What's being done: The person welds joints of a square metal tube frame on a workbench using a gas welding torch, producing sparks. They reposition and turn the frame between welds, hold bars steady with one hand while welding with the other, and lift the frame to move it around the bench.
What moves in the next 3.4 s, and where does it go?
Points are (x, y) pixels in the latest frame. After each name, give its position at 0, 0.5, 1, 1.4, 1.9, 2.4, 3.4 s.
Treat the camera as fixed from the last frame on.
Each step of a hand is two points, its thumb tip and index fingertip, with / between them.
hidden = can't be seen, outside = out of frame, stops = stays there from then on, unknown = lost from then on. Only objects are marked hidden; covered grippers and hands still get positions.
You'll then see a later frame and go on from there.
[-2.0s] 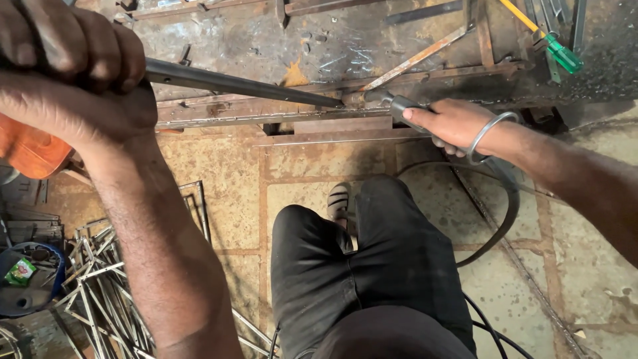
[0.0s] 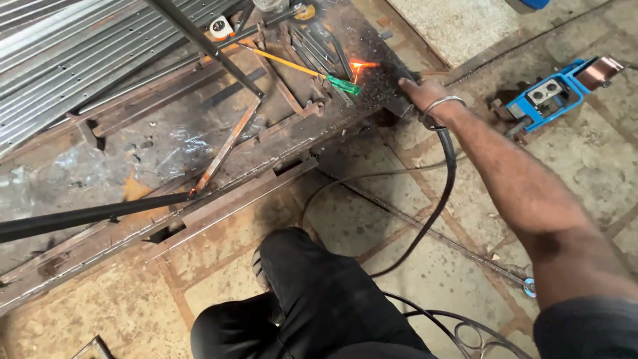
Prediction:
rectangular metal tube frame: hidden hidden (15, 246) (37, 244) (47, 241) (35, 244) (28, 243)
welding torch with black hose: (407, 80) (395, 57) (333, 169) (251, 173) stops
right hand: (405, 74)/(415, 102) (395, 64)/(406, 79) (341, 177)/(367, 186) (258, 179)/(293, 186) (253, 180)/(287, 187) (254, 184)/(290, 186) (253, 178)/(292, 186)

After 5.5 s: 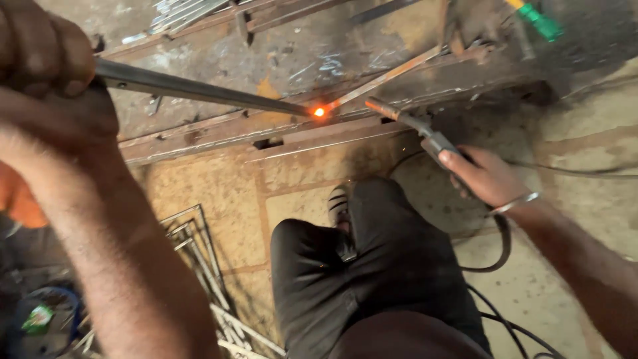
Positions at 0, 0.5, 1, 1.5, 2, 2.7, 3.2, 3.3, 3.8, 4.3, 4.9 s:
rectangular metal tube frame: hidden hidden (321, 182) (390, 149) (387, 138) (382, 141) stops
welding torch with black hose: (434, 143) (484, 176) (455, 131) (406, 84) (389, 84) (404, 83) (397, 80) (397, 81) (400, 79) (391, 83) (393, 78)
right hand: (444, 156)/(444, 170) (489, 186)/(476, 194) (466, 144)/(459, 157) (417, 100)/(432, 105) (413, 127)/(396, 99) (410, 98)/(426, 101) (419, 128)/(407, 94) (419, 129)/(406, 95) (420, 116)/(416, 94) (407, 139)/(398, 95) (414, 130)/(404, 94)

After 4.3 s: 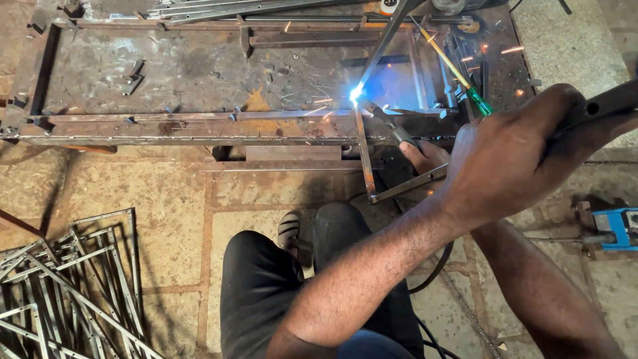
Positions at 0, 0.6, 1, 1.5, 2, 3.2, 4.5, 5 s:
rectangular metal tube frame: (411, 184) (412, 183) (406, 179) (393, 89) outside (229, 214) outside (134, 67)
welding torch with black hose: (401, 134) (404, 130) (425, 127) (455, 202) (446, 211) (422, 198) (414, 195) (439, 224)
left hand: (610, 130)/(574, 122) (614, 129)/(578, 116) (594, 114)/(565, 106) unknown
right hand: (405, 184)/(407, 145) (412, 178)/(413, 146) (447, 169)/(441, 177) (459, 215)/(454, 227) (450, 223)/(442, 233) (423, 206)/(427, 208) (415, 204)/(422, 211) (443, 236)/(438, 248)

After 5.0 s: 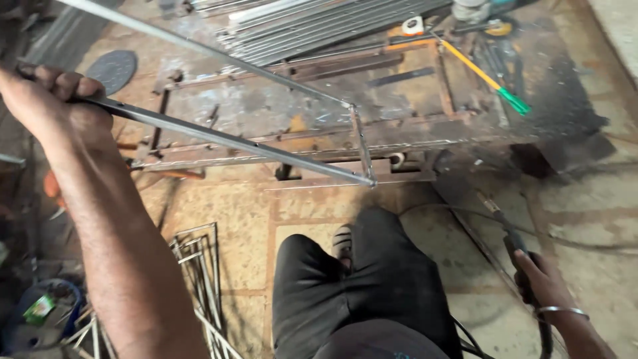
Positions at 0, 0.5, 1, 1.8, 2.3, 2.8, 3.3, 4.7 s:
rectangular metal tube frame: (209, 136) (235, 85) (250, 83) (259, 154) (279, 148) stops
welding torch with black hose: (512, 239) (502, 252) (497, 262) (473, 271) (462, 244) (449, 219) (451, 209) (458, 209)
left hand: outside/(37, 78) (85, 49)/(117, 56) (145, 77)/(177, 79) (235, 146)/(246, 147) (245, 148)/(247, 156) (450, 210)/(415, 215) (465, 211)/(440, 212) (470, 209)/(454, 215)
right hand: (520, 253)/(519, 269) (508, 263)/(502, 274) (500, 271)/(498, 284) (476, 282)/(476, 292) (456, 261)/(464, 259) (452, 229)/(443, 237) (459, 224)/(442, 229) (464, 224)/(446, 222)

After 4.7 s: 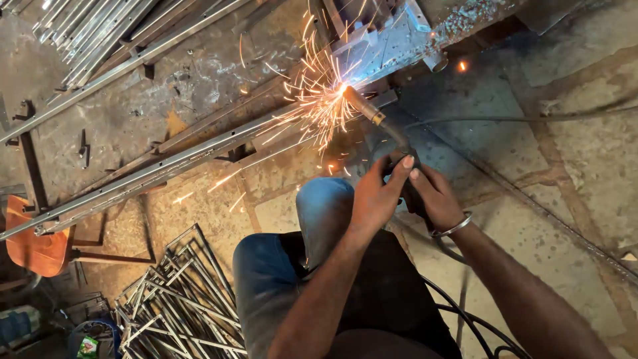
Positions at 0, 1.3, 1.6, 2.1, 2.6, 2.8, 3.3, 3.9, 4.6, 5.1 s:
welding torch with black hose: (404, 150) (405, 152) (405, 153) (405, 151) (437, 131) (421, 92) (392, 82) (380, 84) (388, 83) (399, 80)
left hand: (410, 160)/(401, 158) (412, 164)/(399, 160) (410, 165)/(403, 166) (409, 165)/(404, 163) (430, 179)/(392, 134) (418, 165)/(385, 112) (377, 139)/(368, 97) (368, 138)/(371, 98) (370, 141)/(372, 96) (376, 140)/(375, 92)
right hand: (412, 170)/(395, 168) (415, 173)/(398, 174) (413, 173)/(396, 175) (414, 174)/(400, 179) (446, 147)/(448, 156) (423, 117)/(461, 143) (387, 101)/(441, 126) (374, 104)/(425, 123) (383, 103)/(439, 123) (396, 97)/(444, 128)

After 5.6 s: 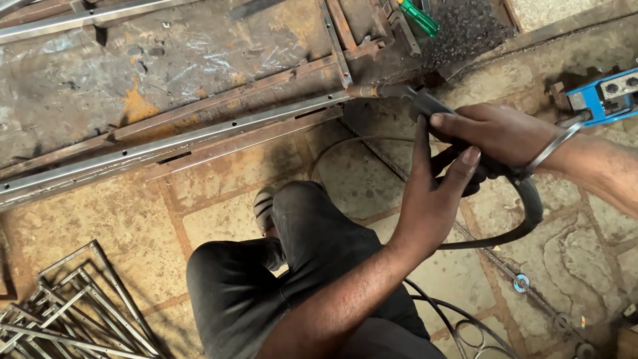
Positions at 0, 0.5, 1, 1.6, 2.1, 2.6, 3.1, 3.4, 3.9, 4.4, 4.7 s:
rectangular metal tube frame: (125, 156) (125, 156) (125, 156) (125, 156) (125, 156) (125, 156) (125, 156) (125, 156) (77, 21) outside outside
welding torch with black hose: (427, 104) (430, 104) (431, 103) (437, 103) (437, 178) (426, 188) (438, 176) (411, 187) (396, 212) (397, 208) (394, 205)
left hand: (472, 155)/(422, 114) (474, 154)/(425, 116) (475, 155)/(429, 113) (477, 161)/(433, 114) (386, 184)/(389, 172) (365, 192)/(389, 153) (231, 190)/(250, 174) (89, 128)/(107, 109) (127, 18)/outside (99, 8)/outside (37, 0)/outside
right hand: (432, 121)/(460, 149) (437, 122)/(465, 146) (438, 120)/(467, 151) (443, 121)/(459, 149) (441, 212)/(430, 193) (439, 229)/(418, 222) (436, 191)/(434, 203) (408, 202)/(412, 211) (394, 224)/(399, 231) (395, 221)/(399, 229) (393, 217)/(398, 220)

